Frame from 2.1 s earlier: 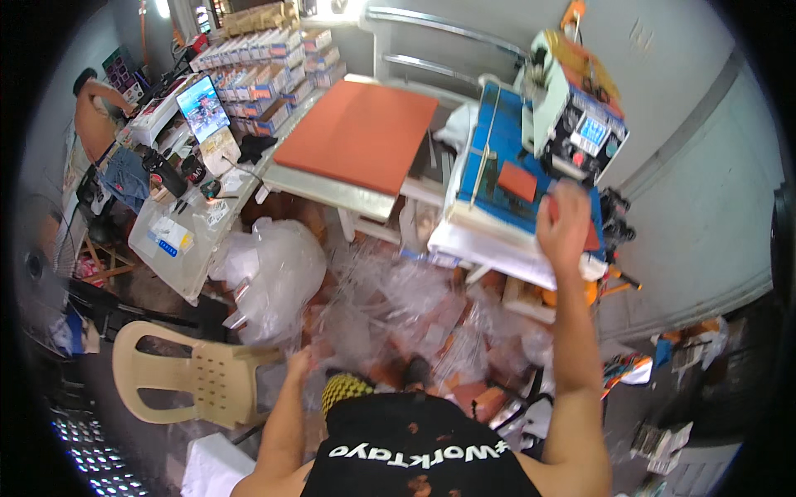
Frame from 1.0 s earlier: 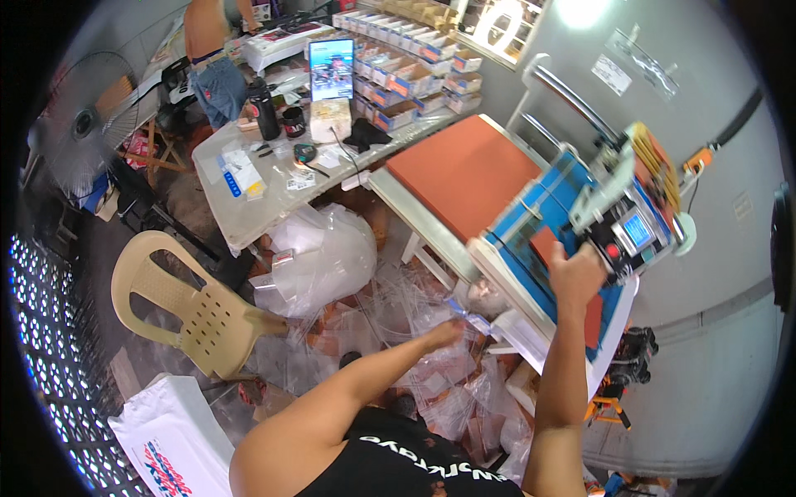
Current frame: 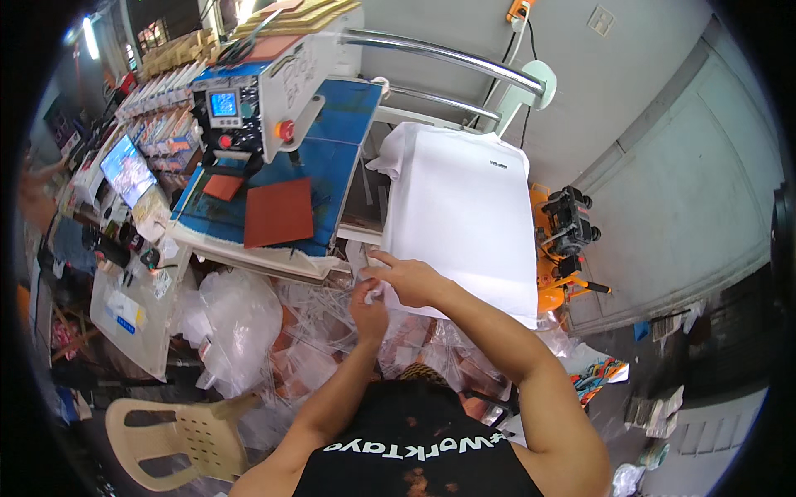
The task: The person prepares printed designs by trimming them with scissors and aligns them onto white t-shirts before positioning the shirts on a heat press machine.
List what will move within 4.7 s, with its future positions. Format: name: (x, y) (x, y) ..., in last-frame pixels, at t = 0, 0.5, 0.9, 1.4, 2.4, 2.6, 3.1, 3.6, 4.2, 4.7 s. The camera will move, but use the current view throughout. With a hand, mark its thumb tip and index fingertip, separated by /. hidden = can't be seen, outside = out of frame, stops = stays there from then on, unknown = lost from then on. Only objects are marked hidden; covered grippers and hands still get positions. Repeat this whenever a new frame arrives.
white t-shirt with RX-7 car print: (463, 224) (547, 136) (578, 100) (548, 113) (484, 200) (466, 213) (470, 197) (469, 203) (468, 228) (480, 221)
left hand: (382, 286)/(374, 278) (535, 199)/(536, 199) outside outside (438, 167)/(438, 162) (409, 129)/(410, 122) (403, 116)/(398, 106) (424, 146)/(423, 134) (375, 262)/(370, 269) (397, 249)/(402, 240)
right hand: (396, 290)/(382, 282) (641, 83)/(632, 76) unknown

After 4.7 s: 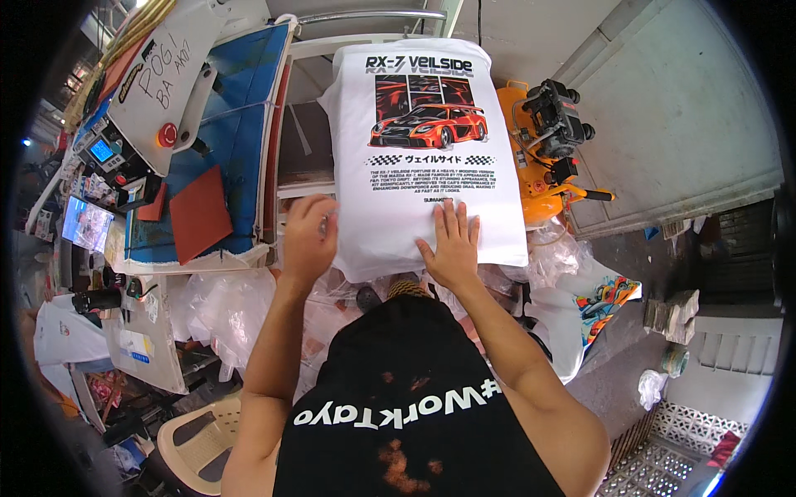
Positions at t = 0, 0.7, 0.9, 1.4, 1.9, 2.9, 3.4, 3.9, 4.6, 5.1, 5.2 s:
heat press head with blue plate and control box: (180, 124) (180, 124) (180, 124) (180, 124) (180, 124) (181, 106) (192, 119) (325, 85) (432, 73) (455, 77) (451, 80)
white t-shirt with RX-7 car print: (427, 155) (407, 167) (409, 172) (406, 166) (408, 188) (400, 170) (413, 154) (390, 191) stops
left hand: (332, 217)/(334, 205) (404, 72)/(404, 62) (402, 64)/(406, 59) (332, 46)/(331, 47) (331, 64)/(326, 67) (136, 196)/(129, 211) (180, 170)/(170, 193) (197, 283)/(187, 276) (214, 313)/(216, 309) (281, 361)/(284, 366) (287, 358)/(288, 358)
right hand: (421, 240)/(441, 207) (458, 131)/(468, 115) (475, 130)/(484, 117) (484, 67)/(487, 66) (485, 65)/(487, 67) (514, 100)/(513, 105) (516, 147)/(512, 148) (323, 119)/(378, 63) (520, 90)/(551, 76) (545, 104)/(571, 89) (543, 102)/(566, 87)

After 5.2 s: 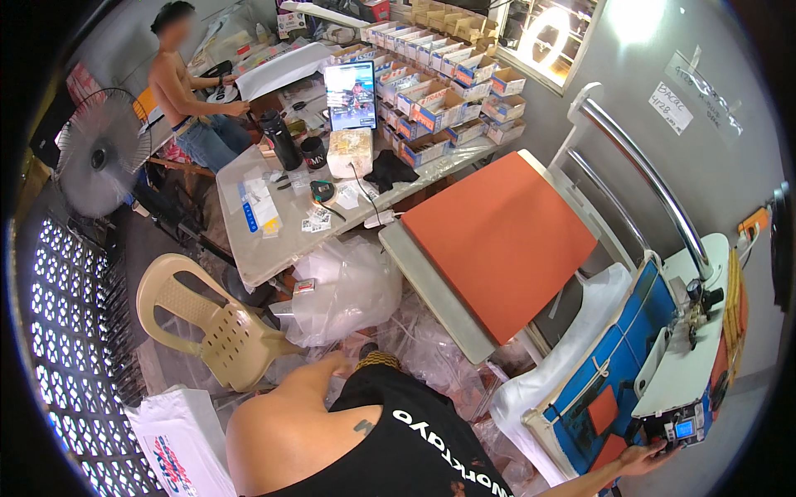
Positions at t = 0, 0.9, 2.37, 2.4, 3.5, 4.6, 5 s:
left hand: (344, 369)/(342, 367) (315, 359)/(314, 360) (375, 346)/(373, 345) (380, 346)/(378, 346) (417, 414)/(418, 407) outside outside
right hand: (669, 442)/(680, 441) (628, 372)/(629, 364) (451, 412)/(445, 416) (451, 416)/(445, 420) outside outside outside

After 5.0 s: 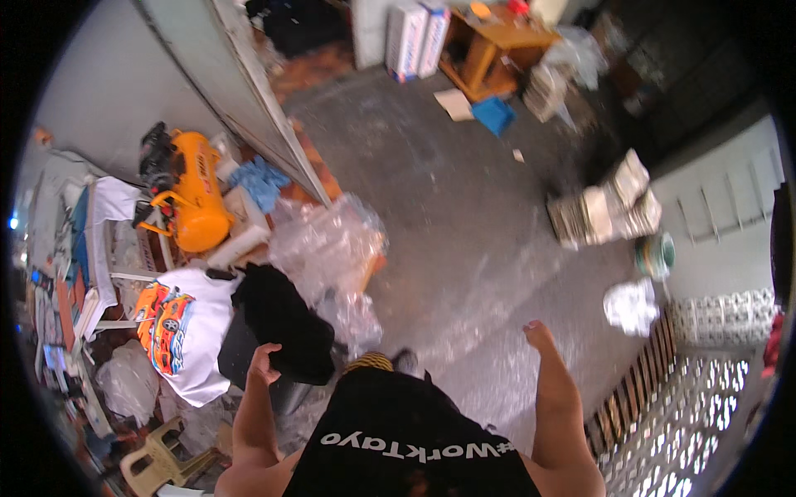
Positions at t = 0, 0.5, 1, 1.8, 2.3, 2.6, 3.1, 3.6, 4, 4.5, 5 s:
black garment: (276, 326) (371, 175) (345, 42) (271, 1) outside outside outside outside outside outside outside
left hand: (278, 346)/(285, 342) (342, 188)/(354, 186) (325, 73)/(328, 75) (264, 21)/(270, 22) outside outside/(212, 0) (199, 1)/(201, 1) outside outside outside outside
right hand: (520, 329)/(527, 326) (505, 242)/(507, 249) (452, 100)/(456, 102) (354, 37)/(357, 40) outside (273, 5)/(272, 6) (261, 3)/(262, 5) outside outside outside outside

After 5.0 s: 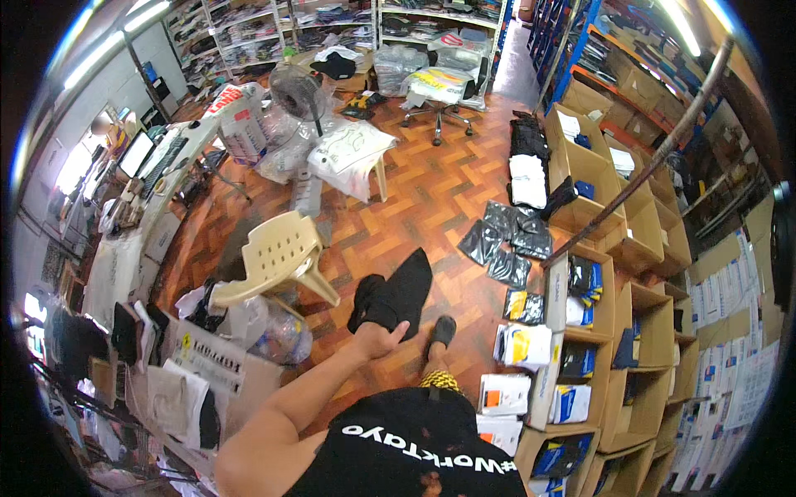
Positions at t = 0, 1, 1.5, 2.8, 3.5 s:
black garment: (393, 298) (431, 96) (415, 64) hidden hidden
left hand: (408, 327)/(398, 316) (447, 102)/(440, 106) (395, 80)/(390, 82) (415, 109)/(418, 113) (464, 135)/(465, 142)
right hand: (472, 435)/(471, 441) (462, 91)/(455, 98) (421, 59)/(418, 61) (379, 87)/(379, 90) (384, 128)/(382, 130)

